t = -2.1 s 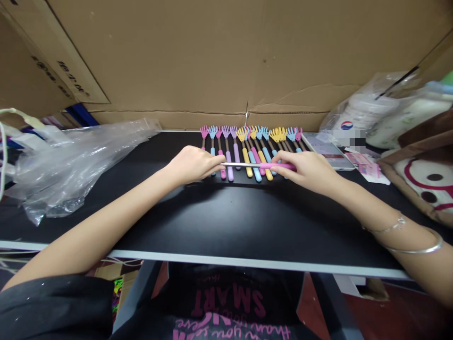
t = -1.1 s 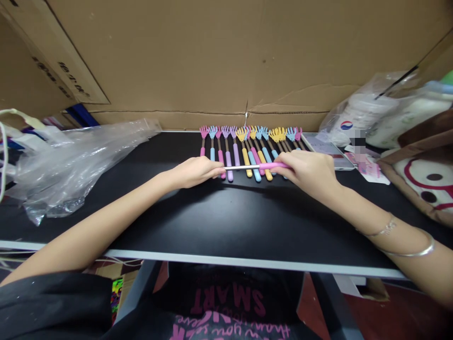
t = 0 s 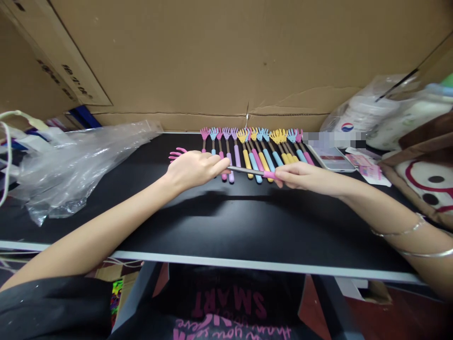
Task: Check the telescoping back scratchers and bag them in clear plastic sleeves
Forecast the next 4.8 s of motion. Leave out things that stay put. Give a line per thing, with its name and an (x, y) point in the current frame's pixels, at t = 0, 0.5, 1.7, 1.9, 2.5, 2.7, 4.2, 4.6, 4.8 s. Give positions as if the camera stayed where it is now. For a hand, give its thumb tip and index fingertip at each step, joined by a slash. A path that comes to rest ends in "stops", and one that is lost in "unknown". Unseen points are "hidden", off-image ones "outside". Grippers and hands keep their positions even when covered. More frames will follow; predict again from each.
pink telescoping back scratcher: (241, 170) (241, 169) (241, 171) (242, 167) (243, 157) (242, 161) (242, 169) stops
left hand: (228, 168)/(214, 168) (228, 173)/(217, 174) (232, 174)/(222, 172) (228, 169)/(219, 166) (222, 159)/(209, 159) (222, 160)/(219, 157) (231, 170)/(228, 166) stops
right hand: (269, 174)/(280, 188) (269, 172)/(277, 176) (262, 175)/(268, 177) (267, 171)/(274, 173) (277, 160)/(286, 163) (275, 164)/(280, 166) (269, 169)/(276, 179) (268, 169)/(274, 177) (269, 168)/(275, 175)

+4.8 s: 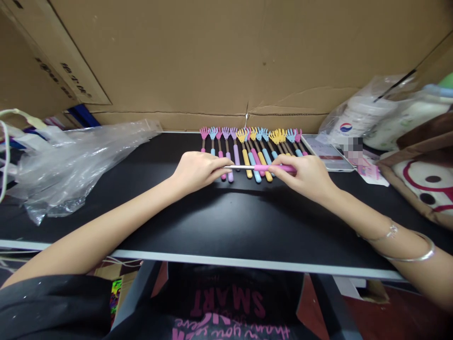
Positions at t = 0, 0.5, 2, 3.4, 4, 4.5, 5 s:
pink telescoping back scratcher: (240, 167) (240, 162) (241, 167) (248, 173) (253, 175) stops
left hand: (230, 169)/(227, 166) (224, 163)/(224, 160) (229, 166)/(228, 163) (232, 172)/(237, 167) (228, 178)/(232, 171) (230, 178)/(230, 175) (225, 177)/(228, 177)
right hand: (267, 168)/(273, 174) (273, 165)/(276, 163) (267, 168)/(272, 172) (263, 177)/(261, 172) (270, 179)/(265, 176) (268, 180)/(266, 179) (276, 178)/(275, 179)

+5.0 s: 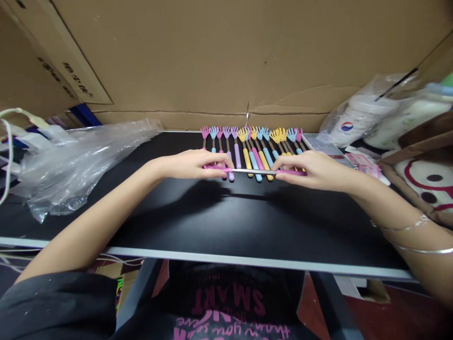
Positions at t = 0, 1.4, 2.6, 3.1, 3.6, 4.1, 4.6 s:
pink telescoping back scratcher: (255, 172) (263, 161) (261, 167) (257, 172) (268, 156) (264, 156) (256, 170)
left hand: (226, 176)/(229, 176) (222, 164)/(215, 164) (225, 169)/(219, 169) (232, 173)/(223, 171) (202, 158)/(195, 157) (194, 156)/(190, 156) (229, 169)/(219, 169)
right hand: (277, 177)/(276, 178) (291, 164)/(298, 168) (280, 170)/(288, 172) (270, 172)/(280, 175) (324, 161)/(332, 165) (324, 161)/(331, 166) (274, 170)/(282, 172)

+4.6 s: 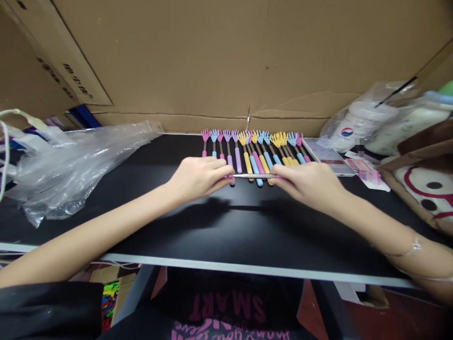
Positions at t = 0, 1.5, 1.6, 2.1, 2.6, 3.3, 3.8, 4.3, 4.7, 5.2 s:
pink telescoping back scratcher: (257, 176) (262, 161) (260, 167) (259, 178) (260, 161) (260, 159) (251, 178) (253, 176) (254, 160) (257, 167)
left hand: (229, 175)/(219, 174) (188, 159)/(182, 158) (205, 167)/(198, 164) (240, 178)/(229, 175) (197, 161)/(189, 158) (185, 156)/(181, 156) (229, 175)/(219, 173) (224, 176)/(211, 174) (174, 156)/(164, 158) (192, 166)/(177, 167)
right hand: (274, 176)/(282, 178) (329, 165)/(331, 168) (309, 171)/(312, 174) (271, 180)/(278, 183) (313, 166)/(322, 172) (328, 168)/(332, 172) (266, 181)/(269, 185) (272, 179)/(278, 182) (327, 167)/(331, 172) (314, 170)/(317, 173)

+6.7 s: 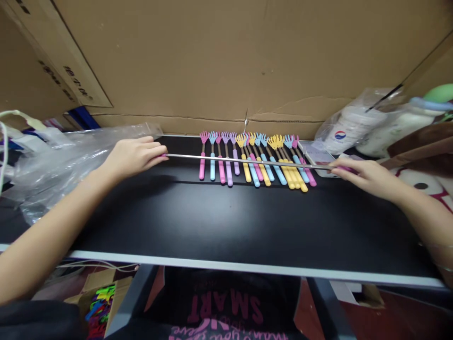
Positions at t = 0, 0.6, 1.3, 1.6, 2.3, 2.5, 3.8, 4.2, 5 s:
pink telescoping back scratcher: (252, 161) (253, 165) (252, 178) (259, 173) (255, 162) (253, 162) (253, 168) (252, 160) (254, 166)
left hand: (167, 155)/(156, 157) (188, 163)/(174, 164) (240, 179)/(230, 178) (228, 173)/(217, 172) (168, 157)/(157, 161) (168, 157)/(160, 159) (213, 171)/(201, 170) (163, 153)/(149, 157) (179, 160)/(168, 161)
right hand: (329, 161)/(327, 171) (308, 170)/(307, 170) (257, 179)/(261, 181) (274, 175)/(280, 177) (328, 171)/(330, 176) (322, 171)/(324, 175) (279, 172)/(285, 177) (333, 171)/(337, 175) (318, 173)/(329, 176)

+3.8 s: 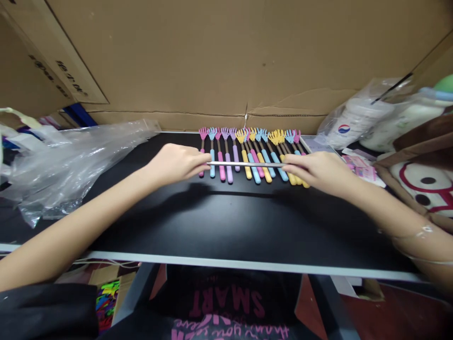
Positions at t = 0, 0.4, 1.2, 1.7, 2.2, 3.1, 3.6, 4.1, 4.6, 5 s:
pink telescoping back scratcher: (253, 164) (253, 156) (254, 162) (256, 172) (255, 163) (255, 159) (258, 173) (257, 167) (259, 158) (257, 162)
left hand: (212, 167)/(200, 167) (160, 150)/(147, 154) (177, 157)/(166, 158) (234, 173)/(222, 174) (192, 161)/(181, 162) (181, 153)/(169, 158) (237, 176)/(225, 177) (189, 166)/(178, 168) (169, 158)/(160, 161) (187, 159)/(177, 161)
right hand: (280, 167)/(287, 173) (336, 166)/(340, 170) (321, 168)/(332, 171) (266, 175)/(272, 179) (307, 164)/(316, 169) (320, 166)/(325, 170) (273, 173)/(276, 176) (321, 172)/(332, 177) (340, 168)/(351, 168) (317, 168)/(322, 173)

